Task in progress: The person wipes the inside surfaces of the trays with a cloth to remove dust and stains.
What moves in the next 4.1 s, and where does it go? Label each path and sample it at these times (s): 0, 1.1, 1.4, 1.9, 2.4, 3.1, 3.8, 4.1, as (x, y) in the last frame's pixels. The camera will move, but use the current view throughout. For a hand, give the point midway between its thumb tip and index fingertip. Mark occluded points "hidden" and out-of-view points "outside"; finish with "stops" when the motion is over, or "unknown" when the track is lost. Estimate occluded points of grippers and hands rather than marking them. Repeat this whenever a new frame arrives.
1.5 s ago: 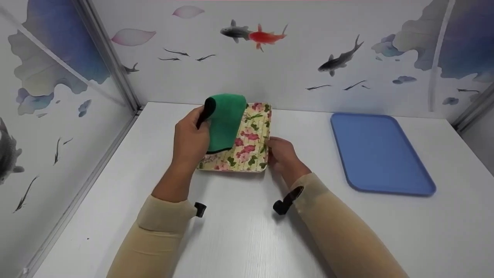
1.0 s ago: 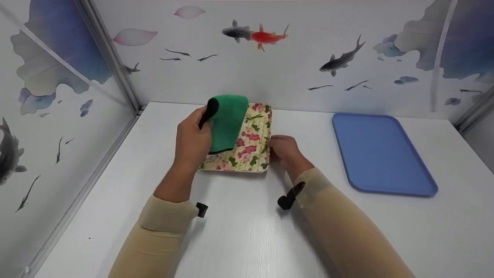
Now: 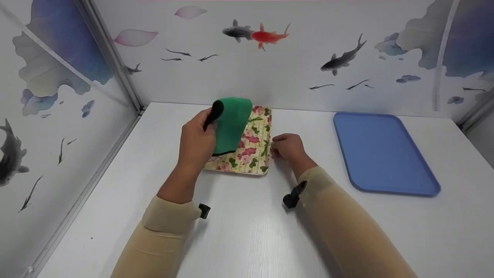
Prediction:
green cloth with black trim: (230, 124) (236, 127) (238, 129) (241, 130) (243, 132) stops
left hand: (220, 116) (226, 118) (229, 120) (232, 121) (234, 123) stops
right hand: (275, 144) (300, 135) (316, 133) (345, 126) (386, 119) (424, 133) (429, 153) (426, 156)

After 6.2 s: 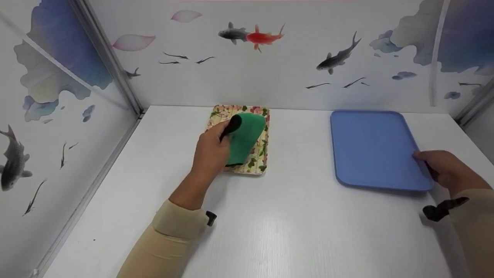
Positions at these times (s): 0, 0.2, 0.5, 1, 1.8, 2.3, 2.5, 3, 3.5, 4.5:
green cloth with black trim: (244, 137) (244, 138) (244, 138) (244, 138) (247, 139) (249, 139) (253, 138) (280, 132) (291, 132) (296, 140)
blue plastic tray: hidden hidden hidden (354, 141) (341, 143) (340, 143) (338, 143) (334, 143) (336, 139) (337, 137)
left hand: (235, 129) (234, 130) (235, 130) (235, 130) (239, 131) (240, 131) (245, 129) (275, 126) (303, 141) (311, 161)

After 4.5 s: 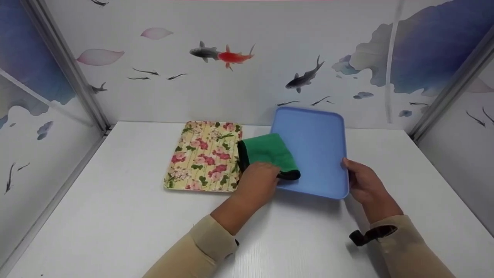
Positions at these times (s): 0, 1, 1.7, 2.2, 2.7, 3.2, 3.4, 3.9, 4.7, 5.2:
green cloth with black trim: (267, 157) (286, 166) (311, 175) (311, 175) (306, 173) (293, 170) (290, 169) (276, 161) (272, 154) (274, 155)
left hand: (282, 177) (304, 185) (327, 195) (322, 193) (314, 193) (301, 188) (297, 187) (284, 179) (284, 169) (290, 170)

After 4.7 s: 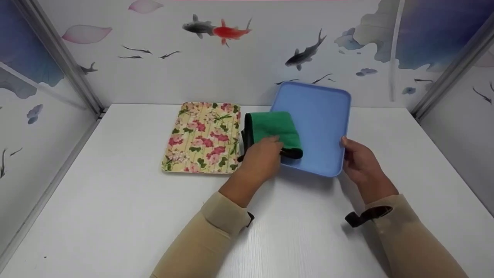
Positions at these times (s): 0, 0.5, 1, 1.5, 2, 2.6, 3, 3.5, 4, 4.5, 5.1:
green cloth with black trim: (271, 135) (273, 136) (286, 141) (304, 150) (311, 155) (306, 153) (297, 147) (286, 138) (274, 129) (274, 130) (288, 134)
blue plastic tray: (306, 127) (305, 130) (302, 131) (300, 131) (298, 134) (299, 132) (298, 132) stops
left hand: (283, 150) (289, 151) (300, 156) (316, 166) (321, 172) (312, 172) (303, 164) (292, 154) (283, 144) (284, 142) (298, 146)

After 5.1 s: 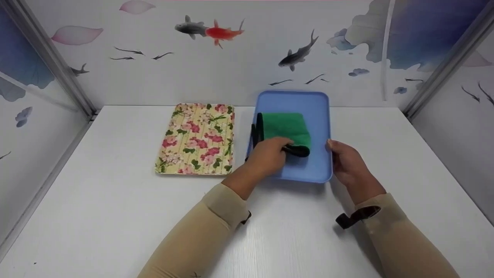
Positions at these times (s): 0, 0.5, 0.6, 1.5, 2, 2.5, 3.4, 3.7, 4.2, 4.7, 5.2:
green cloth with black trim: (282, 134) (299, 143) (301, 144) (293, 139) (281, 134) (269, 128) (263, 126) (269, 126) (284, 126) (296, 125) (299, 129)
left hand: (291, 147) (306, 157) (307, 157) (295, 156) (284, 151) (272, 145) (272, 138) (277, 137) (290, 136) (302, 137) (301, 142)

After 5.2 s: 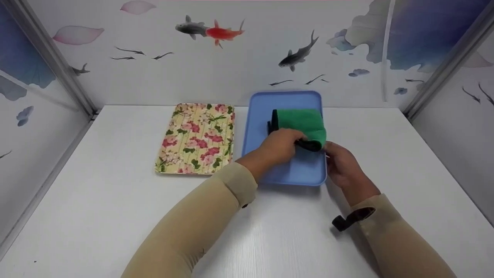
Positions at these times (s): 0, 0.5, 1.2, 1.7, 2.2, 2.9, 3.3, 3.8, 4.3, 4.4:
green cloth with black trim: (299, 129) (286, 125) (261, 117) (251, 116) (257, 114) (285, 115) (293, 116) (280, 112) (262, 109) (262, 109)
left hand: (301, 142) (289, 143) (267, 134) (259, 125) (267, 123) (291, 126) (300, 131) (289, 128) (272, 124) (271, 124)

